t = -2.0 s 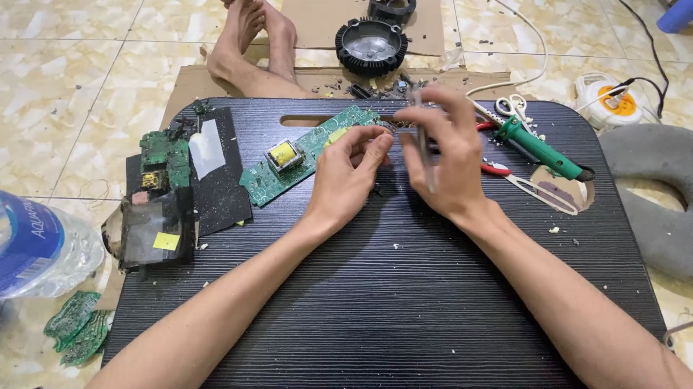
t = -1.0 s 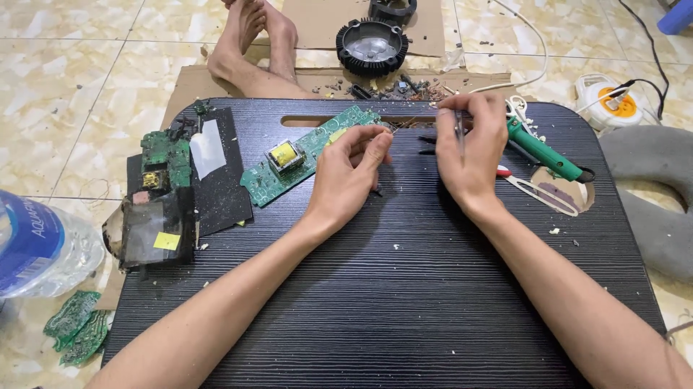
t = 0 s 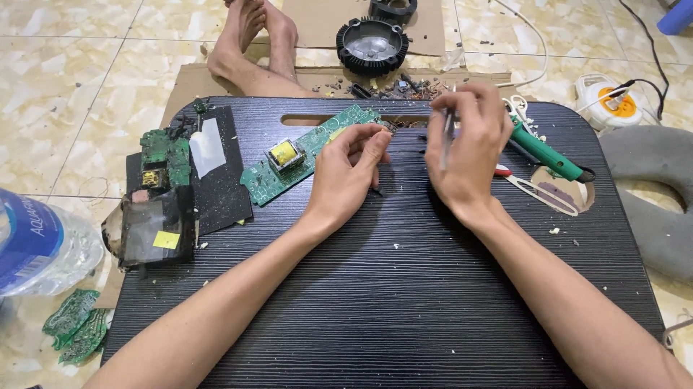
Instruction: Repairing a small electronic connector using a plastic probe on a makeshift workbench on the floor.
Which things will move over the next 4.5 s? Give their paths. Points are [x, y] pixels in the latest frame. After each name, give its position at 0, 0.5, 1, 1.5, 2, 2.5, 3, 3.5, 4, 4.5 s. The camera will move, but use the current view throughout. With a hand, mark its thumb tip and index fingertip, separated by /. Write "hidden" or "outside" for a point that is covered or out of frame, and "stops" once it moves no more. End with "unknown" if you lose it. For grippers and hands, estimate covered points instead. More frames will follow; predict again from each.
metal tweezers: [447, 136] [417, 153] [450, 134] [416, 145] [447, 143] [431, 142] [433, 147] [422, 153] [417, 163] [445, 155]
small copper-wound component: [384, 129] [383, 129] [372, 125] [385, 132] [381, 132] [366, 125] [389, 132] [385, 130] [378, 126] [376, 127]
left hand: [385, 133]/[388, 132] [388, 142]/[390, 137] [365, 123]/[374, 121] [386, 142]/[389, 131] [379, 132]/[384, 127] [362, 128]/[367, 119] [391, 139]/[393, 123] [388, 139]/[389, 122] [381, 132]/[378, 119] [377, 135]/[376, 118]
right hand: [439, 108]/[433, 104] [392, 131]/[391, 129] [444, 114]/[434, 110] [394, 130]/[388, 112] [422, 108]/[421, 110] [405, 126]/[394, 119] [407, 128]/[394, 117] [395, 133]/[395, 133] [391, 143]/[383, 144] [424, 120]/[402, 106]

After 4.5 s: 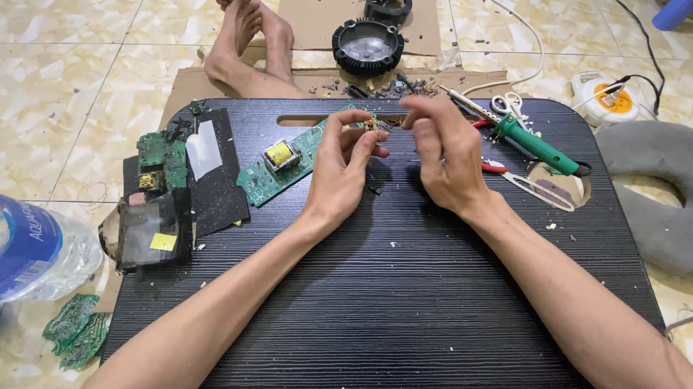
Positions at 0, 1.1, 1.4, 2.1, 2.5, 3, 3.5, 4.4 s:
metal tweezers: [440, 151] [416, 129] [418, 138] [413, 140] [434, 125] [432, 119] stops
right hand: [418, 117]/[396, 103] [384, 148]/[385, 125] [387, 138]/[385, 130] [383, 145]/[385, 139] [405, 120]/[399, 101] [397, 134]/[400, 117] [393, 133]/[397, 117] [402, 128]/[403, 114]

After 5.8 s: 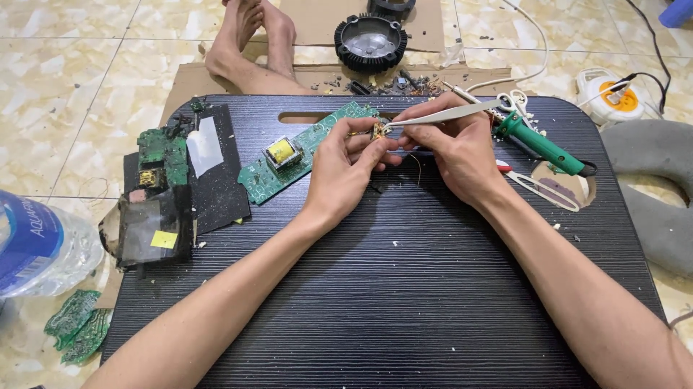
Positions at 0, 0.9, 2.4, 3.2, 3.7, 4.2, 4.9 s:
metal tweezers: [442, 116] [444, 112] [445, 117] [419, 133] [420, 134] [416, 141] [417, 135]
left hand: [381, 141]/[375, 121] [389, 146]/[383, 122] [382, 141]/[396, 129] stops
right hand: [405, 127]/[410, 115] [410, 123]/[415, 114] [398, 135]/[390, 118] [401, 130]/[394, 119] [411, 133]/[406, 119] [404, 136]/[398, 127] [408, 134]/[409, 124]

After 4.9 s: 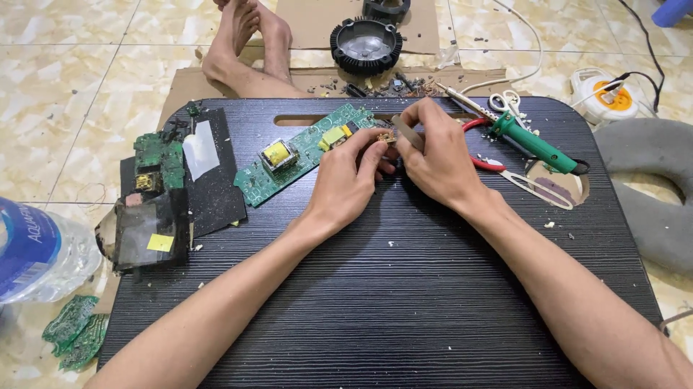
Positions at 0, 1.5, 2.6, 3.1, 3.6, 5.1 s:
metal tweezers: [413, 137] [425, 129] [406, 142] [404, 141] [418, 137] [428, 123]
right hand: [403, 136]/[405, 126] [410, 126]/[407, 120] [392, 137]/[382, 128] [394, 136]/[382, 126] [406, 127]/[396, 124] [419, 116]/[418, 109]

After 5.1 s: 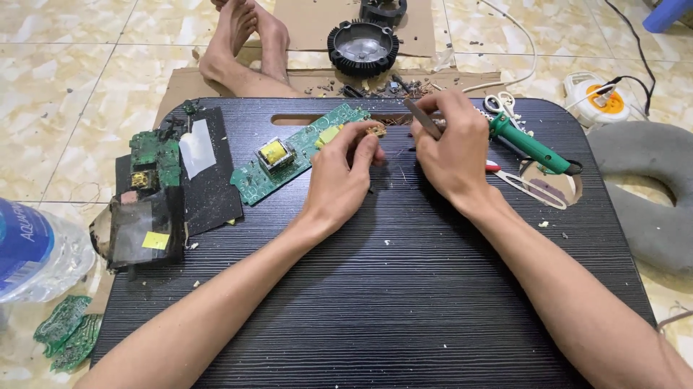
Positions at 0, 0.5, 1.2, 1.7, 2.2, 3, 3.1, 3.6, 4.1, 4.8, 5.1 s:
metal tweezers: [427, 123] [434, 118] [434, 107] [435, 122] [404, 149] [407, 145] [405, 145] [434, 115] [462, 102] [411, 147] [462, 109]
left hand: [369, 138]/[383, 128] [366, 129]/[376, 126] [360, 127]/[370, 123] [369, 135]/[381, 128] [369, 140]/[379, 133] [371, 139]/[382, 132] [370, 140]/[382, 134] [369, 140]/[382, 133] [360, 130]/[374, 127] [373, 138]/[382, 134] [361, 134]/[374, 131]
right hand: [417, 117]/[417, 110] [421, 117]/[414, 113] [423, 118]/[416, 100] [415, 113]/[413, 103] [391, 136]/[377, 123] [395, 137]/[379, 122] [396, 136]/[383, 125] [429, 112]/[426, 94] [454, 97]/[447, 88] [390, 130]/[382, 107] [447, 97]/[438, 87]

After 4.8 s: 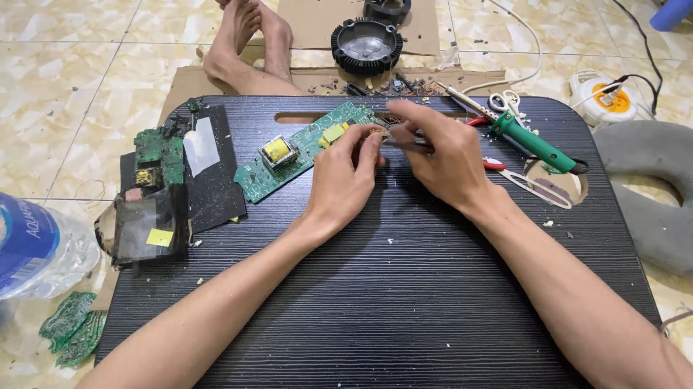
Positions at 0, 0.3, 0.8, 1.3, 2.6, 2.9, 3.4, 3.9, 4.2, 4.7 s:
metal tweezers: [414, 146] [465, 108] [418, 153] [412, 154] [459, 118] [445, 131] [435, 124] [434, 127] [431, 129] [433, 116]
left hand: [376, 137]/[385, 132] [364, 132]/[377, 130] [369, 129]/[376, 124] [390, 142]/[382, 117] [378, 144]/[368, 122] [378, 145]/[370, 123] [381, 144]/[376, 121] [377, 143]/[376, 123] [378, 146]/[376, 123] [380, 149]/[381, 123]
right hand: [393, 129]/[385, 106] [450, 95]/[441, 86] [400, 131]/[391, 128] [392, 146]/[386, 134] [428, 99]/[409, 132] [472, 77]/[428, 118] [408, 110]/[409, 113] [392, 136]/[405, 124] [389, 139]/[402, 128] [403, 125]/[411, 124]

